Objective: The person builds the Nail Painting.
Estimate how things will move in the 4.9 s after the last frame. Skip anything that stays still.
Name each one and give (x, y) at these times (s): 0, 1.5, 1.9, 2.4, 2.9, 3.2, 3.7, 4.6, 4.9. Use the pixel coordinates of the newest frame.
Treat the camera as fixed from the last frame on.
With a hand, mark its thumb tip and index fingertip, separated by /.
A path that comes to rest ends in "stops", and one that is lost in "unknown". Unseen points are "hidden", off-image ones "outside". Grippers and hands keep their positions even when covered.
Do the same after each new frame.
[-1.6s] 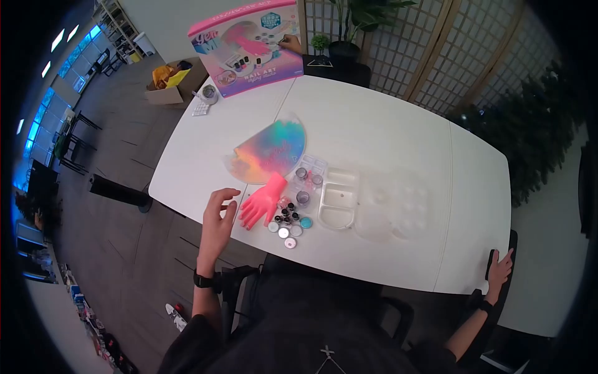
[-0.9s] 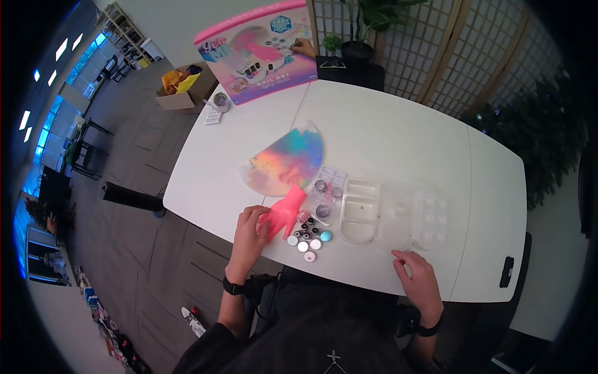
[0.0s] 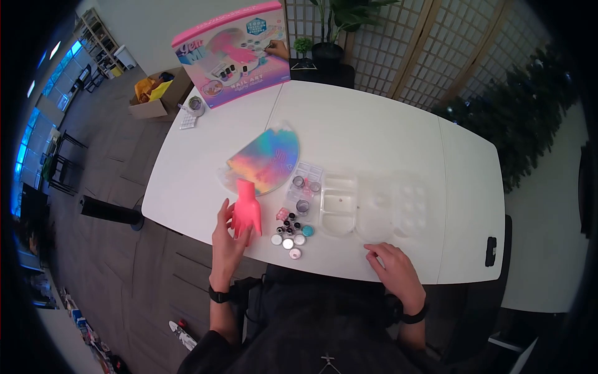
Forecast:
pink mannequin hand: (247, 209) (379, 205) (380, 209) (378, 208) (378, 210) stops
holographic semicircular backdrop panel: (264, 161) (264, 161) (264, 161) (264, 161) (269, 158) (266, 135) (261, 118) (405, 121) (393, 144)
left hand: (250, 224)/(226, 197) (375, 209)/(377, 193) (371, 213)/(375, 200) (298, 200)/(303, 180) (267, 192)/(259, 153) (255, 159)/(254, 139) (226, 103)/(229, 97) (343, 115)/(328, 86) (339, 134)/(344, 113)
right hand: (369, 255)/(368, 245) (391, 198)/(392, 189) (389, 203)/(392, 198) (378, 216)/(379, 200) (378, 219)/(380, 202) (385, 206)/(387, 184) (386, 198)/(386, 183) (440, 156)/(439, 150) (433, 160)/(425, 149)

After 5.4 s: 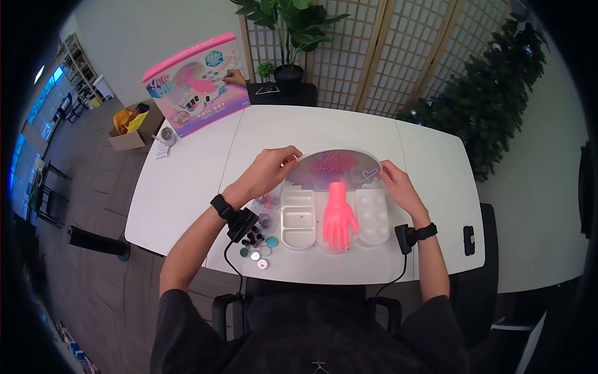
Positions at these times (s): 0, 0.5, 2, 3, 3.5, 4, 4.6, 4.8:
left hand: (295, 160)/(298, 155) (297, 168)/(301, 163) (270, 190)/(267, 188) (282, 179)/(280, 182) (279, 202)/(292, 198) (280, 203)/(293, 199) (270, 181)/(260, 175) (282, 185)/(263, 173)
right hand: (379, 169)/(377, 166) (382, 177)/(382, 177) (384, 202)/(382, 188) (313, 195)/(316, 193) (312, 196)/(311, 193) (310, 193)/(316, 192) (300, 233)/(305, 229) (301, 235)/(307, 231)

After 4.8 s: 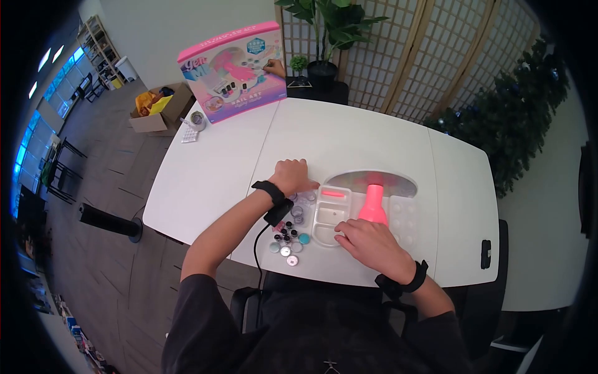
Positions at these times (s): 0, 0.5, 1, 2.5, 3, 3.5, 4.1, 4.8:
clear compartment box of fake nails: (304, 193) (303, 186) (302, 179) (333, 179) (339, 186) stops
left hand: (318, 182)/(298, 168) (314, 172)/(294, 166) (308, 171)/(291, 160) (318, 170)/(318, 165) (329, 176)/(327, 154) (259, 164)/(262, 151) (246, 191)/(243, 170) (240, 195)/(233, 185)
right hand: (339, 235)/(344, 231) (348, 232)/(351, 227) (355, 228)/(358, 226) (371, 198)/(370, 193) (367, 198)/(366, 197) (369, 219)/(367, 212) (363, 236)/(361, 229) (361, 247)/(359, 239)

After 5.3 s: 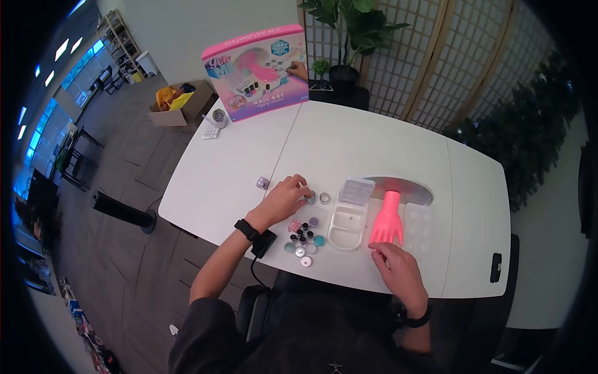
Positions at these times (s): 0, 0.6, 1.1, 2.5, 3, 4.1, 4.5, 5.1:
blue nail foil roll: (310, 196) (335, 244) (344, 250) (349, 250) (347, 249) (349, 249) stops
left hand: (303, 202)/(309, 193) (326, 253)/(330, 246) (338, 255)/(340, 248) (343, 252)/(343, 251) (346, 253)/(341, 254) (346, 256)/(344, 256) stops
right hand: (374, 252)/(372, 245) (336, 254)/(340, 242) (347, 261)/(350, 255) (350, 254)/(356, 249) (349, 258)/(354, 253) (353, 265)/(355, 253) (349, 260)/(356, 251) (353, 258)/(359, 252)

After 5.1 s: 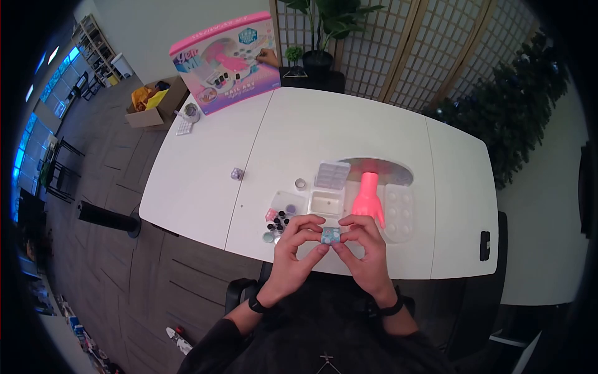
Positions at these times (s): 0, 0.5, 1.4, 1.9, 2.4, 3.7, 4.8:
blue nail foil roll: (331, 236) (326, 239) (326, 234) (330, 237) (329, 235) (321, 229) (317, 205)
left hand: (326, 244)/(326, 242) (323, 242)/(320, 245) (321, 237)/(325, 234) (326, 242)/(329, 236) (322, 238)/(326, 236) (313, 236)/(315, 229) (329, 258)/(331, 242)
right hand: (330, 244)/(336, 237) (328, 249)/(333, 240) (335, 246)/(333, 236) (329, 245)/(336, 235) (335, 243)/(339, 231) (327, 233)/(325, 227) (323, 205)/(326, 203)

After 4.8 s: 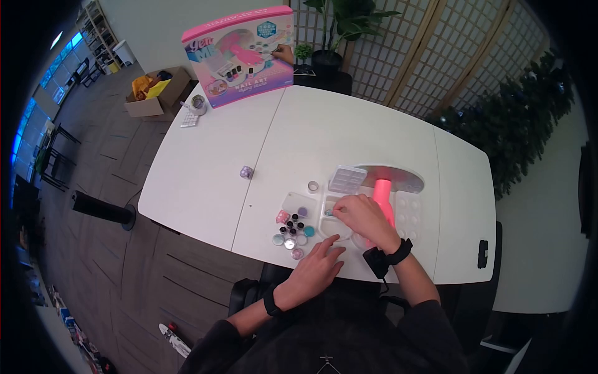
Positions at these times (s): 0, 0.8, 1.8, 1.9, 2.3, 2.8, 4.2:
pink nail foil roll: (282, 217) (282, 217) (284, 216) (284, 217) (268, 214) (314, 236) (337, 242)
left hand: (341, 262)/(343, 246) (341, 263)/(343, 248) (277, 220)/(280, 210) (275, 217)/(277, 210) (265, 208)/(267, 208) (307, 232)/(305, 221) (330, 251)/(329, 245)
right hand: (337, 209)/(339, 207) (336, 207)/(336, 207) (343, 201)/(343, 200) (345, 202)/(345, 201) (324, 226)/(323, 219) (319, 243)/(324, 232) (332, 243)/(343, 242)

